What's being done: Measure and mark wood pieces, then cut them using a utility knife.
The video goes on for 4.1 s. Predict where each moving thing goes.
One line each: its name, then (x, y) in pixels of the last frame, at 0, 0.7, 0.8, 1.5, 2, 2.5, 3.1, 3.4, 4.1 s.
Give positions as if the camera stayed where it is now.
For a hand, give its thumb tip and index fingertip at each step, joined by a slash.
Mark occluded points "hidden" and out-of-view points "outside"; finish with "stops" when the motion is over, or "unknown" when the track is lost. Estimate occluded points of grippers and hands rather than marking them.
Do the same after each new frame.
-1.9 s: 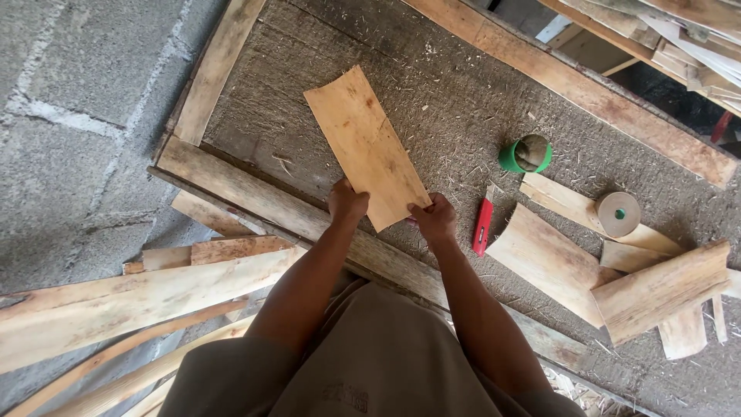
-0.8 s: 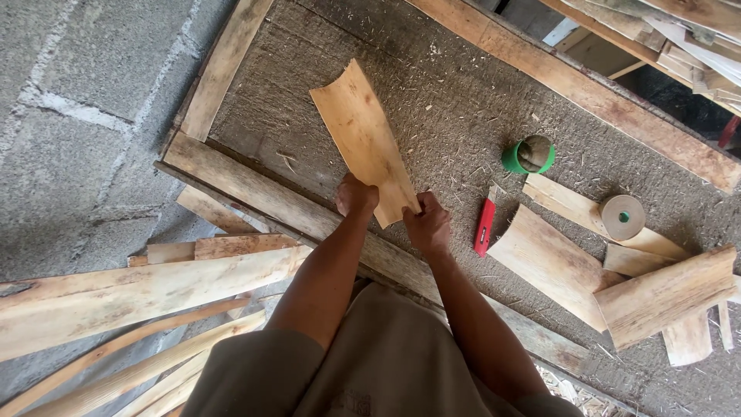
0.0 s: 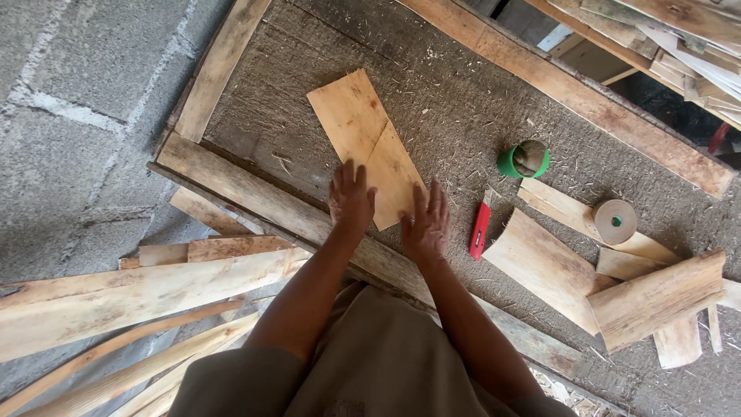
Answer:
light rectangular wood veneer sheet: (367, 147) (365, 149) (364, 151) (363, 149) (363, 147) (361, 151) (427, 149) (407, 154) (377, 153)
left hand: (374, 187)/(355, 163) (384, 193)/(370, 158) (384, 187)/(371, 152) (383, 187)/(376, 147) (379, 188)/(369, 148) (362, 184)/(342, 170) (353, 175)/(333, 181) (342, 172)/(335, 160) (363, 161)/(353, 133)
right hand: (405, 211)/(422, 182) (389, 220)/(406, 186) (389, 221)/(408, 187) (415, 201)/(419, 184) (411, 203)/(420, 184) (423, 199)/(422, 191) (404, 213)/(406, 212) (389, 211)/(389, 209) (427, 210)/(443, 185)

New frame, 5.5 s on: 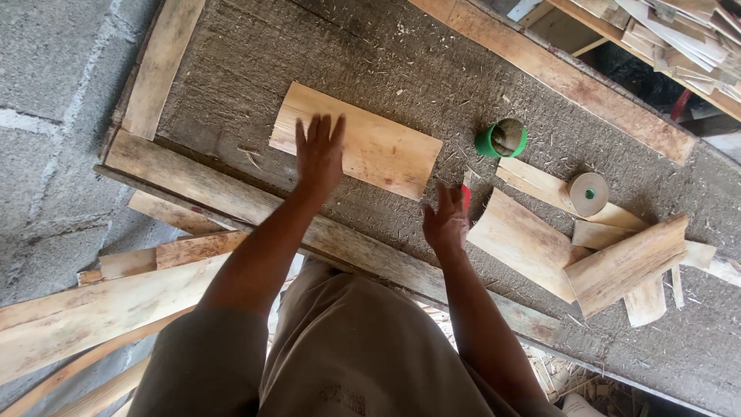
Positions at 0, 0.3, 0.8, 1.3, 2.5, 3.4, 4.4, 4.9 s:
light rectangular wood veneer sheet: (357, 140) (359, 138) (348, 149) (368, 122) (386, 149) stops
red utility knife: (465, 199) (463, 200) (459, 201) (446, 205) (424, 174) (429, 159) stops
left hand: (344, 150)/(343, 116) (347, 148)/(344, 91) (342, 144)/(332, 112) (350, 128)/(337, 139) (396, 202)/(400, 156) (398, 209)/(412, 146) (407, 183)/(410, 145) (407, 185)/(408, 146)
right hand: (421, 210)/(433, 182) (450, 218)/(467, 185) (449, 217)/(471, 200) (439, 208)/(451, 196) (429, 181)/(427, 159) (423, 176)/(435, 154) (422, 169)/(433, 155) (423, 167)/(435, 153)

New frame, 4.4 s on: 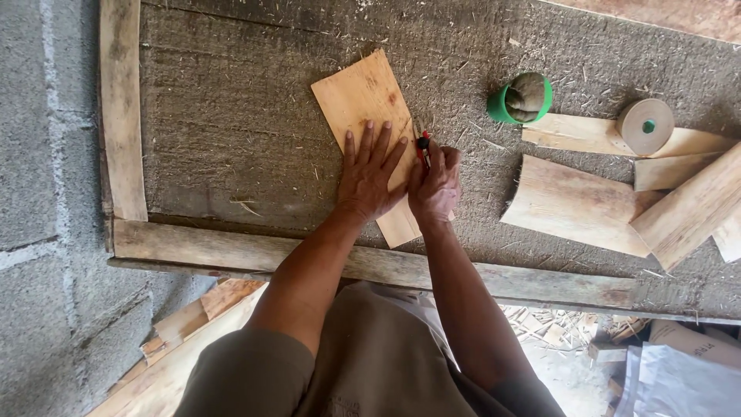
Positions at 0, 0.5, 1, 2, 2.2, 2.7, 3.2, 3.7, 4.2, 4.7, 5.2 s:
light rectangular wood veneer sheet: (376, 147) (375, 147) (377, 148) (377, 149) (375, 146) (378, 148) (386, 153) (394, 118) (373, 119) (347, 128) (352, 126)
red utility knife: (424, 151) (422, 149) (427, 149) (427, 152) (428, 151) (438, 164) (446, 167) (435, 172) (393, 182) (385, 186) (357, 139)
left hand: (409, 180)/(402, 136) (409, 183)/(400, 138) (406, 182)/(399, 139) (407, 182)/(398, 139) (406, 182)/(398, 139) (407, 182)/(394, 138) (409, 182)/(377, 133) (344, 157)/(316, 141) (298, 161)/(273, 158) (282, 123)/(280, 99) (350, 154)/(329, 115)
right hand: (422, 160)/(430, 140) (423, 159)/(432, 138) (426, 162)/(434, 136) (428, 160)/(432, 137) (427, 161)/(432, 137) (432, 171)/(446, 156) (435, 178)/(454, 173) (417, 176)/(428, 170) (376, 172)/(380, 174) (371, 200)/(374, 191) (380, 159)/(363, 130)

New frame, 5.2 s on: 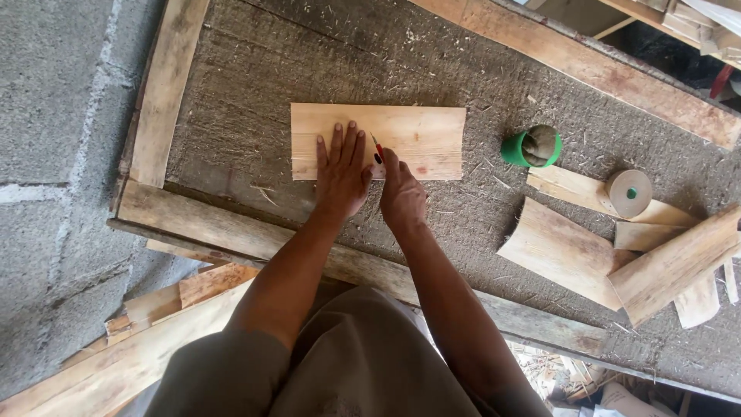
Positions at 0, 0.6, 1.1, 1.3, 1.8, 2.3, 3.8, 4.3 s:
red utility knife: (380, 155) (375, 151) (376, 151) (376, 149) (384, 156) (392, 170) (431, 213) (475, 219)
left hand: (371, 167)/(358, 129) (372, 164)/(361, 128) (373, 164)/(362, 130) (374, 163)/(363, 129) (375, 166)/(364, 130) (383, 166)/(370, 131) (394, 167)/(362, 130) (394, 175)/(357, 125)
right hand: (398, 177)/(388, 148) (397, 187)/(381, 146) (396, 187)/(384, 145) (396, 185)/(384, 145) (405, 193)/(393, 152) (416, 202)/(397, 167) (447, 229)/(433, 211) (483, 249)/(480, 216)

